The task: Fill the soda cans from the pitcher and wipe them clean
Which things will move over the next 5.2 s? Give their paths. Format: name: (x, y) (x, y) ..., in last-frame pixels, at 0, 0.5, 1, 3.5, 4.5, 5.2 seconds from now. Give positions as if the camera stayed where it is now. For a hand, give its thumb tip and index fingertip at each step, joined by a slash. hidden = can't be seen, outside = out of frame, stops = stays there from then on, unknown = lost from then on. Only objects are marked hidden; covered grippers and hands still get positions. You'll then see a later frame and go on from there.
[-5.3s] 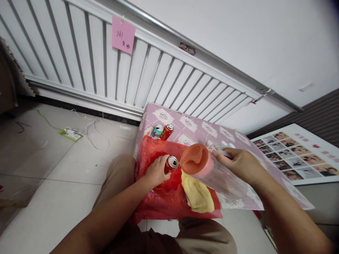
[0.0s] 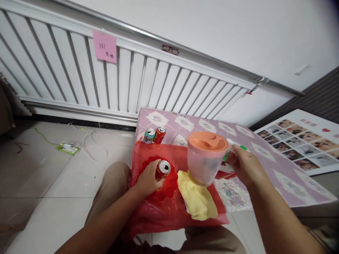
yellow cloth: (196, 198) (196, 198) (196, 198) (171, 169) (183, 172) (180, 178)

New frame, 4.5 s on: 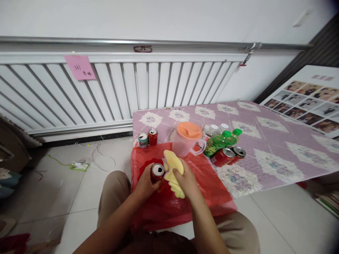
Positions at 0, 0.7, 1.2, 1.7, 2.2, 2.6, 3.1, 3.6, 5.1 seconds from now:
yellow cloth: (174, 172) (169, 179) (184, 182) (168, 177) (168, 192) (171, 198) (168, 175) (172, 194) (172, 199)
left hand: (159, 181)/(155, 164) (160, 181)/(156, 165) (159, 180)/(156, 162) (161, 177)/(155, 160) (160, 175)/(152, 156) (157, 187)/(159, 163) (161, 178)/(155, 160) (161, 180)/(156, 157) (159, 188)/(158, 159)
right hand: (175, 169)/(174, 158) (179, 183)/(168, 171) (184, 179)/(184, 167) (169, 177)/(169, 162) (175, 174)/(166, 169) (172, 173)/(165, 170) (167, 177)/(169, 164) (174, 172)/(164, 170) (169, 175)/(161, 172)

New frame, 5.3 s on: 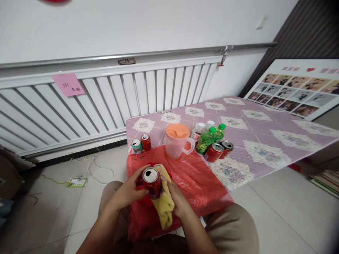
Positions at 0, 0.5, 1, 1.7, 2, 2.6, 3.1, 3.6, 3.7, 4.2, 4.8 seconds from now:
red soda can: (153, 182) (148, 175) (146, 173) (150, 178) (146, 173) (145, 172) (141, 170) (144, 174) (145, 174) (148, 178) (144, 174)
yellow cloth: (165, 199) (160, 175) (159, 193) (164, 192) (157, 177) (157, 192) (166, 190) (153, 174) (154, 176) (165, 179) (180, 181)
left hand: (149, 191)/(151, 166) (155, 185)/(149, 166) (149, 178)/(139, 162) (152, 186)/(148, 165) (156, 182)/(147, 164) (149, 179)/(140, 162) (145, 177)/(137, 160) (155, 188)/(152, 169) (155, 190)/(152, 170) (150, 183)/(144, 167) (147, 177)/(139, 163)
right hand: (161, 177)/(157, 175) (159, 181)/(163, 165) (162, 177)/(160, 172) (161, 176)/(161, 171) (155, 185)/(159, 168) (163, 173)/(155, 172) (168, 178)/(165, 175) (155, 177)/(152, 160) (156, 176)/(151, 161) (158, 173)/(157, 164) (177, 178)/(178, 167)

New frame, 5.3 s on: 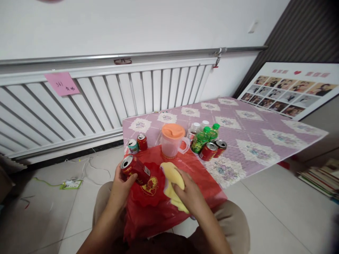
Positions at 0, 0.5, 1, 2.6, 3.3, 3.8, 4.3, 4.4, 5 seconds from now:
red soda can: (135, 169) (144, 176) (163, 186) (234, 166) (233, 161) (231, 162) (230, 159) stops
yellow cloth: (174, 183) (177, 180) (182, 184) stops
left hand: (136, 172)/(127, 160) (146, 179)/(139, 164) (165, 196)/(159, 173) (202, 212)/(202, 199) (199, 212)/(201, 201) (200, 213)/(201, 202) (201, 211)/(201, 201) (201, 210)/(200, 200) (198, 203)/(198, 194)
right hand: (175, 183)/(173, 168) (177, 188)/(177, 175) (162, 200)/(164, 175) (227, 167)/(233, 165) (226, 162)/(236, 159) (224, 164)/(233, 161) unknown

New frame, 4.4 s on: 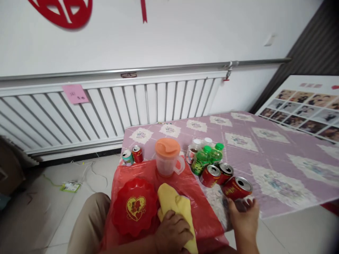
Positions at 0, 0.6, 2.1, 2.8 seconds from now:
red soda can: (138, 155) (138, 155) (141, 156) (134, 198)
left hand: (190, 253)/(191, 238) (187, 243)/(189, 229) (137, 160)/(141, 148) (134, 206)/(133, 186)
right hand: (228, 196)/(248, 195) (179, 201)/(179, 197) stops

